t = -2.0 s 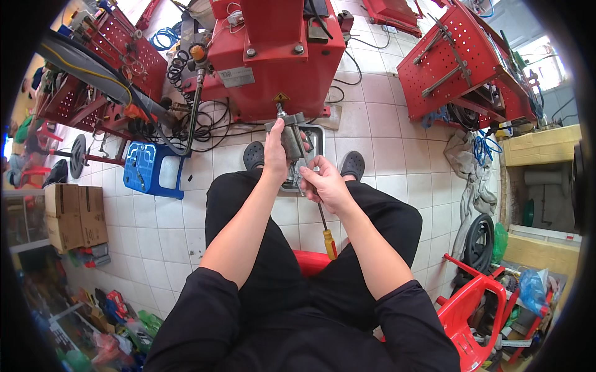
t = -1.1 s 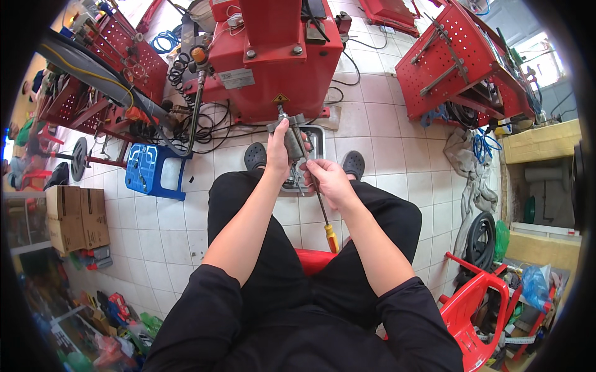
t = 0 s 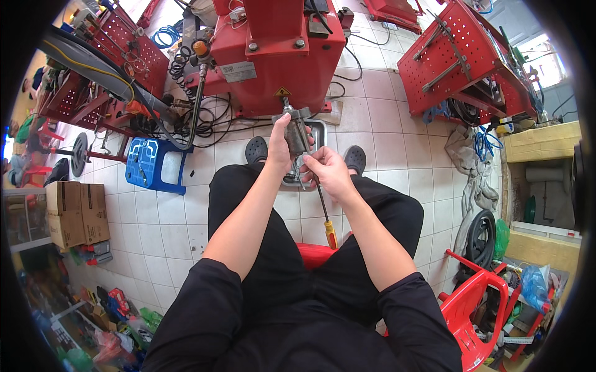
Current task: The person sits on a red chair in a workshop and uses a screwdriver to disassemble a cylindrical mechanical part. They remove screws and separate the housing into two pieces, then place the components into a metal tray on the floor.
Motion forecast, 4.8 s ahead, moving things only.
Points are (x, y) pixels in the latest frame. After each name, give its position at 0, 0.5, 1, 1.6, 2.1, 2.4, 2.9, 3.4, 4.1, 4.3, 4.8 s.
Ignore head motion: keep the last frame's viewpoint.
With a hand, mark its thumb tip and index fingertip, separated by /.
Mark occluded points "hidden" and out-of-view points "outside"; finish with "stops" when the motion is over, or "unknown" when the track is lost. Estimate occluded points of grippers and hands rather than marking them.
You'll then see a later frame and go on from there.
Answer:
cylindrical metal motor: (295, 133) (294, 131) (295, 133) (296, 134) (295, 134) (295, 134) (291, 131) (311, 142) stops
yellow-handled screwdriver: (319, 193) (326, 189) (322, 188) (319, 192) (316, 186) (323, 189) (329, 182) (331, 180) (334, 178) stops
left hand: (286, 114)/(301, 120) (285, 114)/(300, 118) (291, 115)/(301, 119) (290, 116)/(301, 117) (289, 115)/(299, 115) (293, 116)/(299, 116) (288, 116)/(294, 119) (297, 125)/(311, 125) (300, 129)/(309, 126) stops
right hand: (306, 156)/(309, 160) (312, 150)/(308, 156) (306, 155)/(308, 160) (313, 149)/(310, 156) (310, 152)/(306, 157) (308, 153)/(311, 157) (314, 150)/(321, 151) (322, 138)/(323, 139) stops

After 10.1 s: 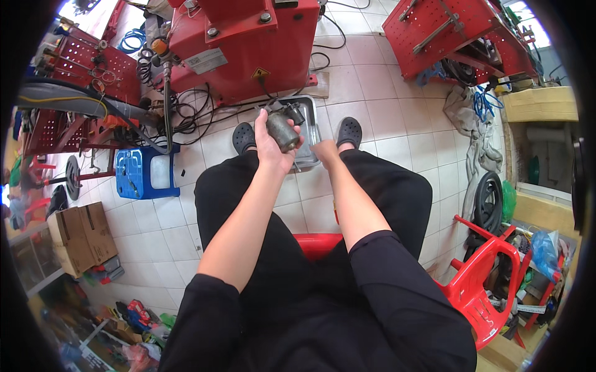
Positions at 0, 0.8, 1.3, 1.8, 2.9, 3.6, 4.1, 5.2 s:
yellow-handled screwdriver: (332, 191) (318, 159) (323, 158) (329, 156) (306, 145) (314, 144) (319, 138) (326, 136)
right hand: (311, 147)/(315, 150) (315, 162)/(319, 164) (318, 157)/(326, 163) (332, 123)/(327, 132) (311, 131)/(303, 143) (322, 130)/(314, 141) (325, 127)/(317, 137) (335, 126)/(325, 135)

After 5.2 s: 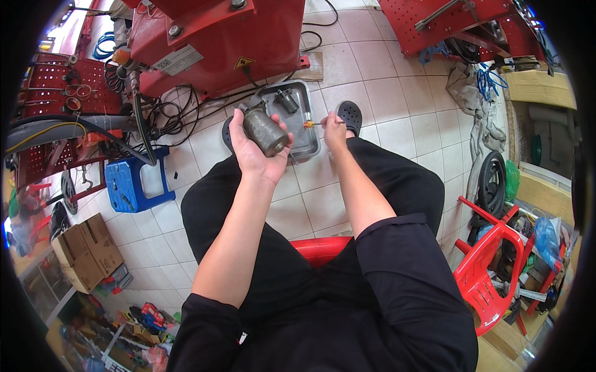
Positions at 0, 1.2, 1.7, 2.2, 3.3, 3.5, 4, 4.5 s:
cylindrical metal motor: (264, 129) (269, 126) (274, 122) (261, 116) (264, 110) (267, 109) (268, 111) (248, 111)
yellow-handled screwdriver: (322, 124) (330, 116) (346, 174) (322, 172) (323, 170) (325, 169) (326, 172) (313, 154)
left hand: (236, 110)/(262, 114) (243, 106)/(271, 113) (247, 104)/(283, 106) (233, 102)/(265, 102) (242, 99)/(267, 96) (245, 99)/(269, 96) (248, 101)/(271, 99) (223, 100)/(254, 97)
right hand: (331, 112)/(321, 122) (325, 65)/(325, 82) (336, 99)/(320, 109) (298, 114)/(294, 131) (291, 113)/(289, 130) (293, 113)/(293, 128) (293, 114)/(296, 124) (298, 151)/(297, 145)

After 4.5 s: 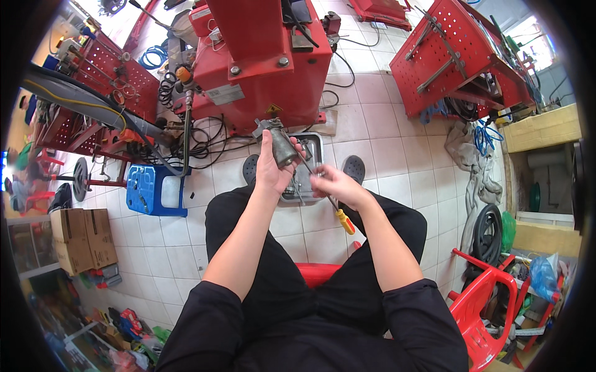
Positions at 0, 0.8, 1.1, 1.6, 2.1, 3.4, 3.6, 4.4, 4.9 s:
cylindrical metal motor: (278, 144) (259, 137) (260, 139) (263, 139) (263, 140) (274, 141) (282, 142) (282, 147) (285, 150)
yellow-handled screwdriver: (321, 186) (311, 184) (299, 202) (292, 208) (303, 201) (324, 201) stops
left hand: (263, 131)/(283, 135) (239, 129)/(265, 127) (237, 133)/(264, 129) (244, 133)/(268, 130) (243, 132)/(269, 130) (257, 129)/(283, 134) (267, 129)/(290, 132) (273, 138)/(292, 136) (279, 140)/(297, 138)
right hand: (310, 181)/(310, 178) (350, 245)/(342, 187) (328, 252)/(332, 233) (323, 255)/(327, 247) (338, 250)/(346, 238) (333, 215)/(327, 225) (320, 184)/(310, 197) (313, 183)/(312, 189) (313, 182)/(311, 186)

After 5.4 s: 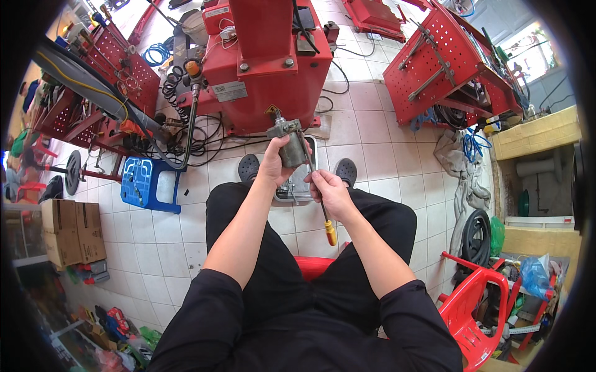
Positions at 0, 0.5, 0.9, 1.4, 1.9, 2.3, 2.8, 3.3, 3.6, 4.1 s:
cylindrical metal motor: (290, 144) (291, 146) (294, 147) (293, 146) (312, 159) (293, 148) (283, 144) stops
yellow-handled screwdriver: (319, 191) (323, 193) (322, 196) (328, 195) (340, 187) (330, 206) (335, 173) (323, 197) stops
left hand: (285, 137)/(300, 134) (287, 137)/(300, 135) (291, 140)/(303, 137) (290, 139)/(303, 138) (313, 157)/(321, 155) (288, 138)/(303, 139) (275, 134)/(291, 133) stops
right hand: (310, 175)/(308, 179) (316, 172)/(311, 177) (310, 172)/(311, 173) (323, 164)/(322, 165) (331, 153)/(328, 152) (323, 160)/(323, 164) (338, 145)/(328, 136) (309, 161)/(308, 165) stops

